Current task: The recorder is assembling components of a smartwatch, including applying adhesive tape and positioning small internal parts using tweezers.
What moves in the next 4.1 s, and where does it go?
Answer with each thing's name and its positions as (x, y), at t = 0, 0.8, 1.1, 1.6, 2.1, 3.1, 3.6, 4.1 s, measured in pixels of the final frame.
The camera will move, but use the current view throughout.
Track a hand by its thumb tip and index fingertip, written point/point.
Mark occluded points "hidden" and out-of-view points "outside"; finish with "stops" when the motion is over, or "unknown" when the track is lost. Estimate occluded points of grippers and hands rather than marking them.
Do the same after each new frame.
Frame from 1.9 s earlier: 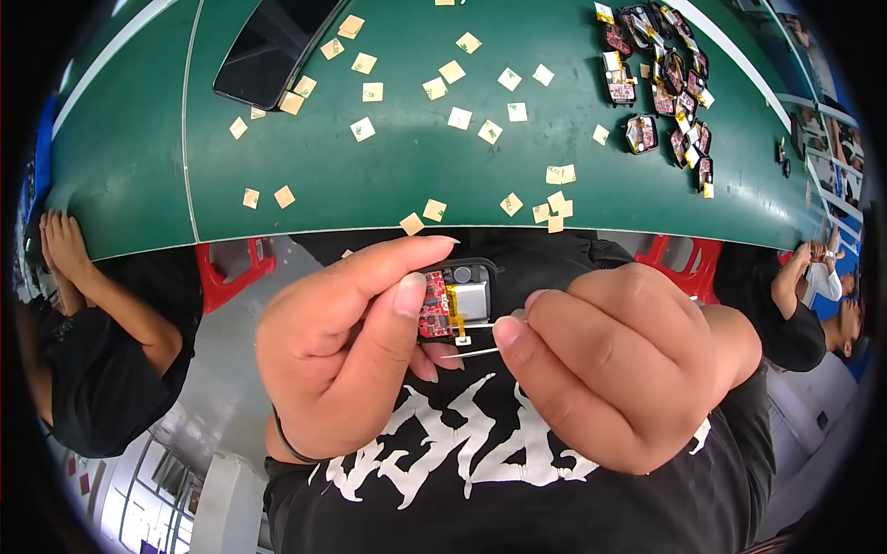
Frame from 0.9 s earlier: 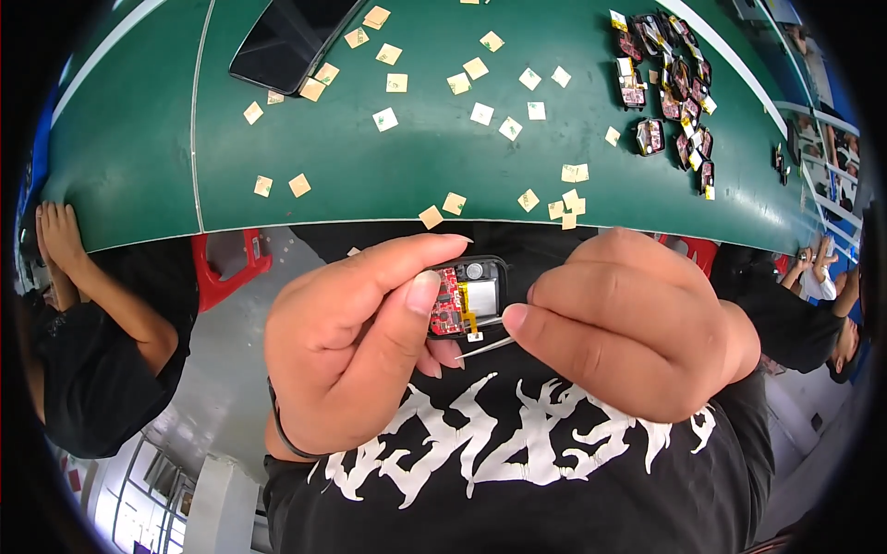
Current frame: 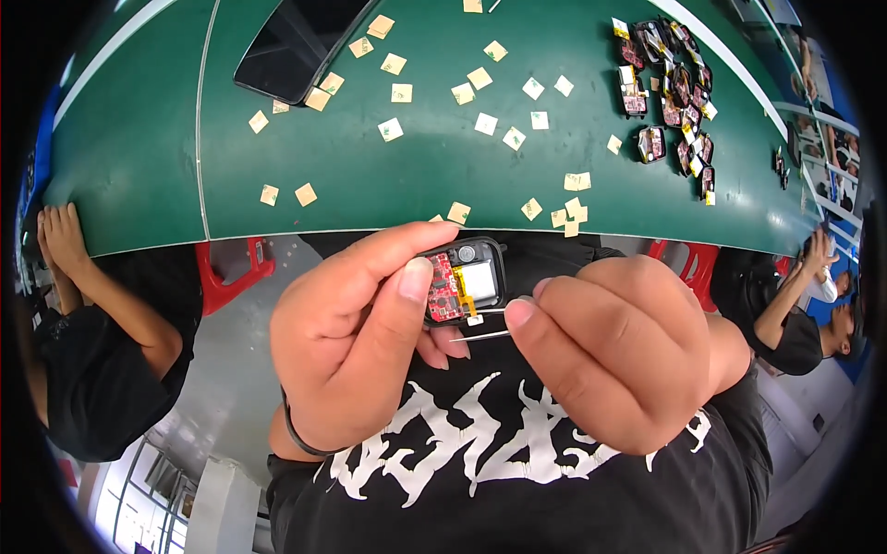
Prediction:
black smartwatch case with red circuit board: (463, 283) (485, 292) (441, 243) (372, 119) (393, 74) outside stops
black smartwatch case with red circuit board: (633, 98) (633, 98) (633, 98) (633, 98) (632, 113) (586, 115) (547, 140) (526, 164)
metal tweezers: (504, 321) (512, 322) (544, 267) (644, 122) (616, 115) (615, 198) hidden hidden
left hand: (416, 270)/(446, 226) (447, 267)/(477, 242) (414, 238)/(434, 200) (367, 127)/(357, 98) (380, 80)/(375, 53) (520, 86)/(535, 85) (535, 133)/(536, 137) (525, 160)/(528, 129)
right hand: (538, 326)/(532, 300) (561, 313)/(550, 300) (598, 286)/(583, 250) (632, 126)/(655, 108) (628, 125)/(639, 126) (618, 158)/(614, 119) (593, 166)/(583, 141) (574, 139)/(565, 135)

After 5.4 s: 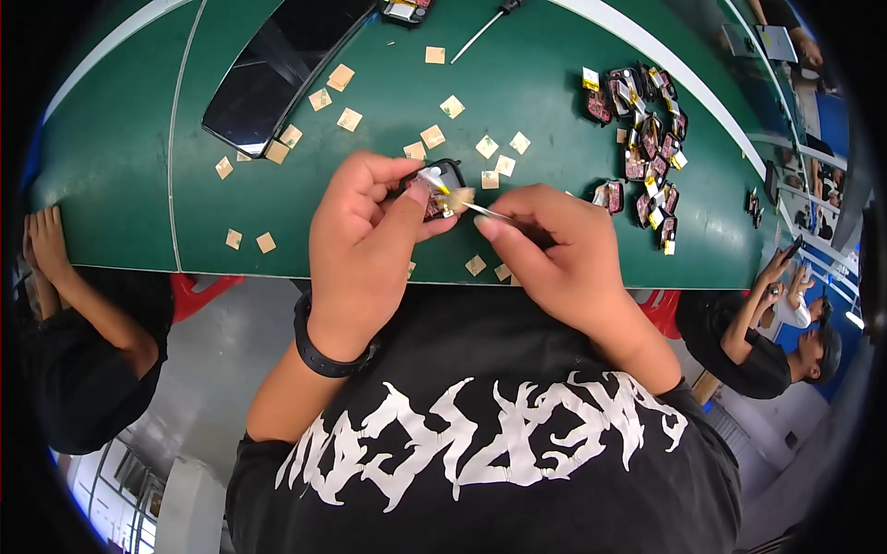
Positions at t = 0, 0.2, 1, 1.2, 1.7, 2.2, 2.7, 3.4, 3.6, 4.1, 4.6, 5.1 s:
black smartwatch case with red circuit board: (435, 188) (439, 192) (434, 197) (432, 200) (429, 198) (426, 200) (436, 192) (464, 288) (462, 290) (447, 262) (430, 251) (130, 207)
metal tweezers: (496, 216) (526, 193) (506, 197) (504, 196) (498, 200) (504, 165) (513, 164) (545, 245) (547, 253) (488, 321) (452, 296) (502, 250)
tan square of adhesive backing paper: (460, 199) (494, 165) (467, 163) (468, 156) (459, 164) (489, 99) (497, 99) (546, 187) (542, 195) (441, 333) (404, 311) (462, 254)
left hand: (420, 187)/(423, 166) (429, 198)/(422, 178) (430, 208)/(425, 180) (430, 213)/(428, 185) (427, 217)/(426, 182) (413, 218)/(415, 180) (423, 215)/(426, 168) (405, 313)/(449, 243) (429, 324)/(452, 249) (420, 289)/(436, 216) (412, 285)/(439, 230) (121, 219)/(126, 186)
right hand: (488, 226)/(496, 206) (482, 215)/(493, 173) (464, 213)/(471, 205) (460, 214)/(468, 207) (459, 208)/(465, 205) (436, 198)/(452, 174) (448, 201)/(459, 184) (481, 318)/(504, 273) (481, 318)/(499, 275) (474, 314)/(465, 294) (456, 295)/(438, 285) (601, 113)/(616, 49)

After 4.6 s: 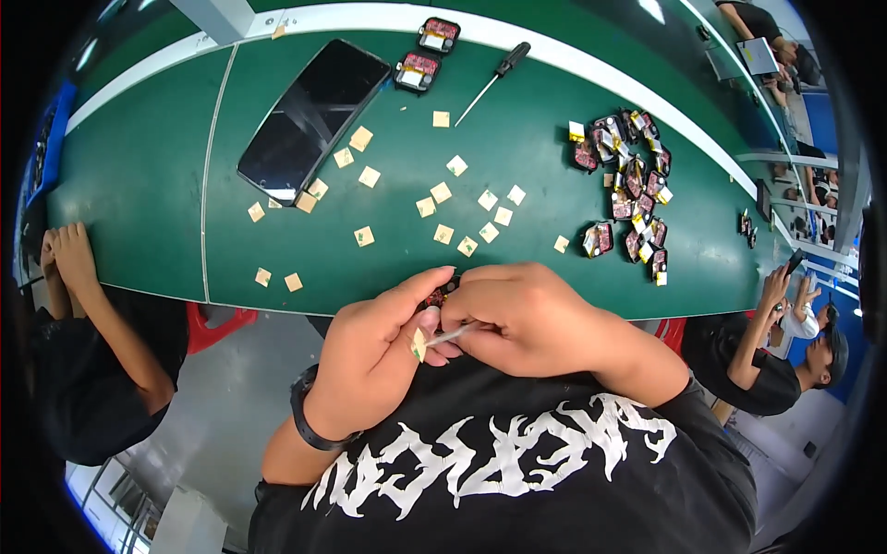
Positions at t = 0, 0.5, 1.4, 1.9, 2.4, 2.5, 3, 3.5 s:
black smartwatch case with red circuit board: (441, 292) (161, 236) (147, 196) (147, 196) (147, 196) (147, 196) hidden hidden
black smartwatch case with red circuit board: (585, 154) (586, 147) (458, 240) (472, 266) (471, 273) (472, 274) (484, 282) (493, 287)
metal tweezers: (460, 331) (503, 289) (583, 205) (528, 255) (517, 270) (522, 272) (546, 280) (552, 312)
tan square of adhesive backing paper: (419, 345) (469, 293) (564, 188) hidden hidden hidden hidden hidden
tan square of adhesive backing paper: hidden hidden (474, 224) (487, 257) (489, 265) (488, 267) (511, 294) (520, 328)
left hand: (426, 322)/(448, 273) (151, 246)/(157, 215) (463, 233)/(476, 189) (493, 269)/(487, 233) (486, 268)/(490, 240) (482, 268)/(492, 240) (491, 292)/(508, 260) (493, 295)/(509, 269)
right hand: (464, 331)/(448, 321) (588, 161)/(597, 101) (556, 221)/(577, 210) (541, 267)/(552, 263) (534, 287)/(538, 274) (532, 282)/(541, 275) (521, 294)/(523, 272) (531, 312)/(532, 285)

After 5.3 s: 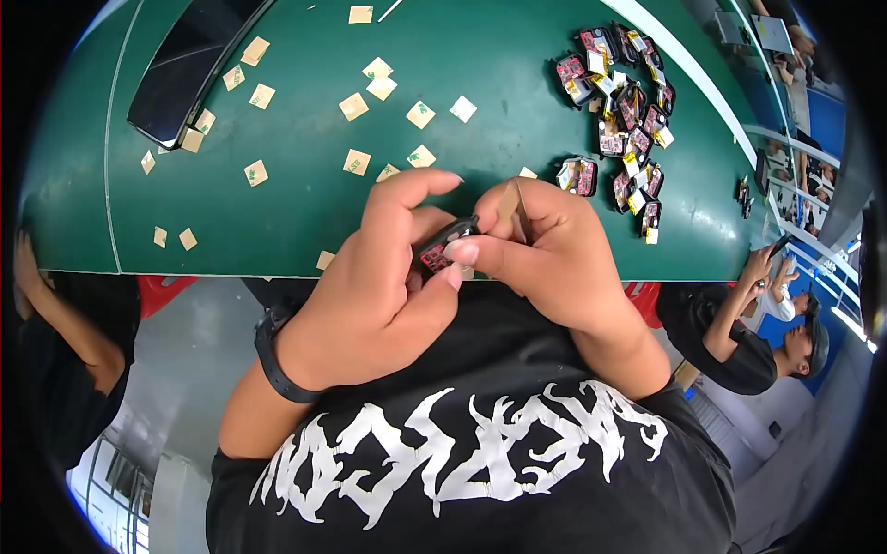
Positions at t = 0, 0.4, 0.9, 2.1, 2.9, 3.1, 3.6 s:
black smartwatch case with red circuit board: (448, 244) (451, 257) (425, 263) (426, 304) (447, 312) stops
metal tweezers: (524, 222) (534, 250) (516, 263) (483, 372) (482, 358) (478, 362) (473, 364)
tan square of adhesive backing paper: (509, 204) (523, 235) (502, 264) hidden hidden hidden hidden
left hand: (441, 271)/(449, 193) (435, 282)/(450, 233) (403, 274)/(421, 238) (393, 306)/(419, 254) (406, 320)/(441, 254) (402, 321)/(437, 255) (403, 303)/(441, 256)
right hand: (454, 245)/(479, 237) (466, 269)/(468, 254) (442, 287)/(452, 269) (498, 346)/(533, 341) (523, 357)/(524, 336) (521, 364)/(521, 340) (514, 360)/(508, 342)

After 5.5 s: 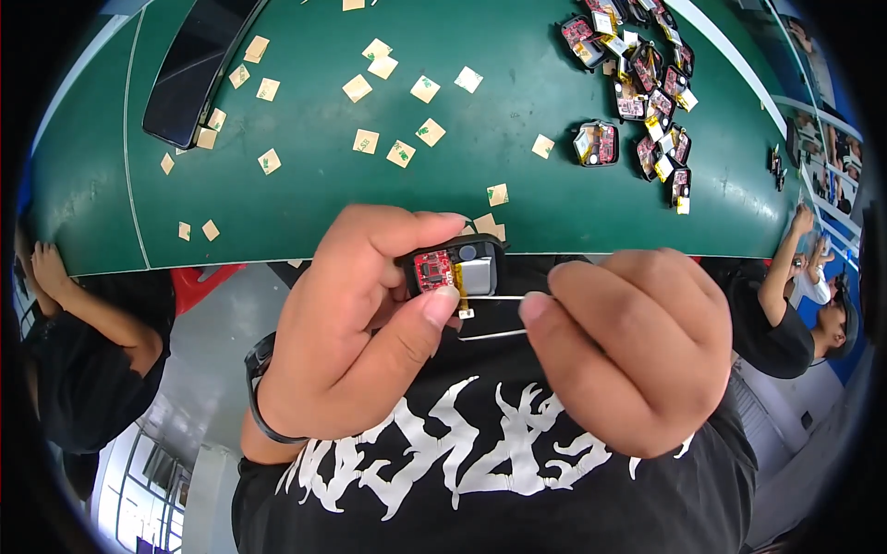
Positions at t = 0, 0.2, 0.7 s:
black smartwatch case with red circuit board: (455, 270) (438, 270) (470, 295)
metal tweezers: (510, 316) (539, 333) (520, 343)
left hand: (438, 298)/(451, 221) (427, 298)/(424, 219) (444, 299)/(443, 225)
right hand: (549, 312)/(554, 300) (570, 328)/(581, 309) (554, 339)/(562, 320)

